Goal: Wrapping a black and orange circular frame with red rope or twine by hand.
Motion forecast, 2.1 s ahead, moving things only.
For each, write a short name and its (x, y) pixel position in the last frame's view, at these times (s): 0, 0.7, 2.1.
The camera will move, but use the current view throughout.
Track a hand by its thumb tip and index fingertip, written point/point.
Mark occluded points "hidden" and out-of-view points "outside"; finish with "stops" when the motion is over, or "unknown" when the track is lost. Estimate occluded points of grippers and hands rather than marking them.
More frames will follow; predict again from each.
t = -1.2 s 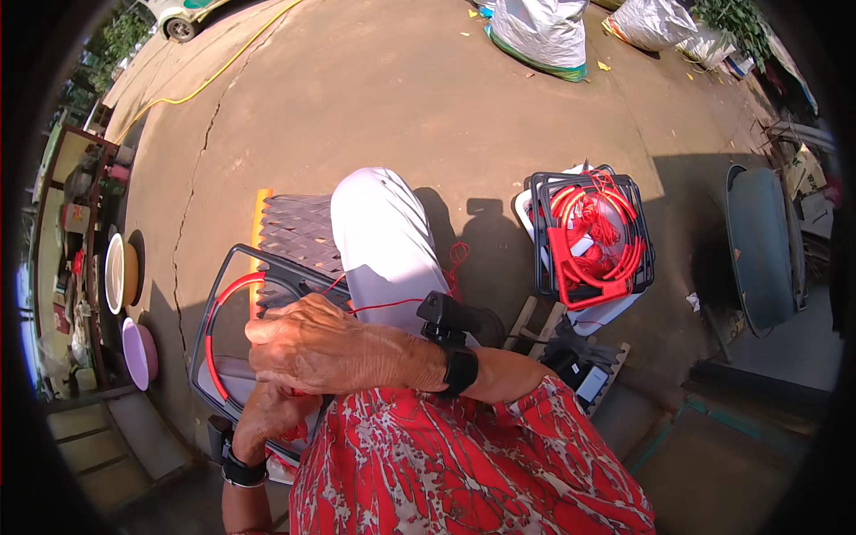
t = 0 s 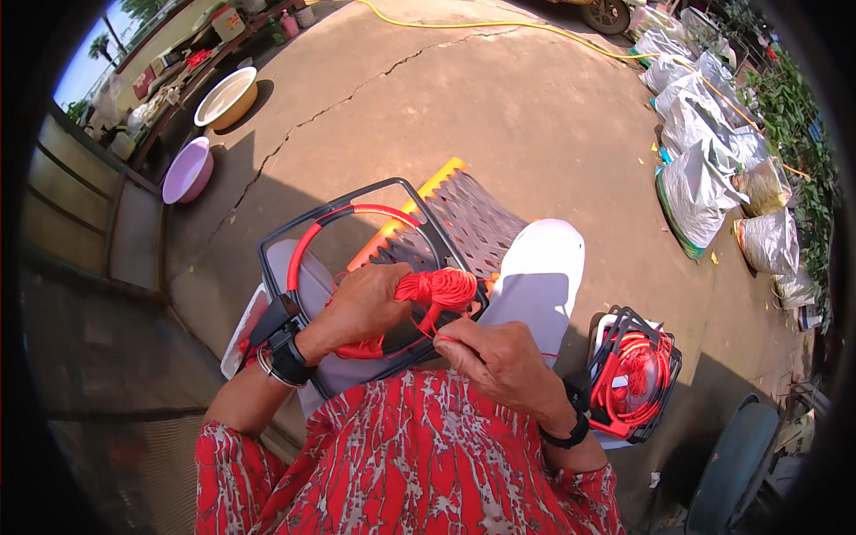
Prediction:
red twine bundle: (436, 288) (470, 341) (480, 286)
left hand: (417, 309)/(414, 296) (436, 338)/(435, 326) (451, 305)/(465, 293)
right hand: (443, 343)/(446, 335) (466, 288)/(467, 285) (519, 264)/(515, 261)

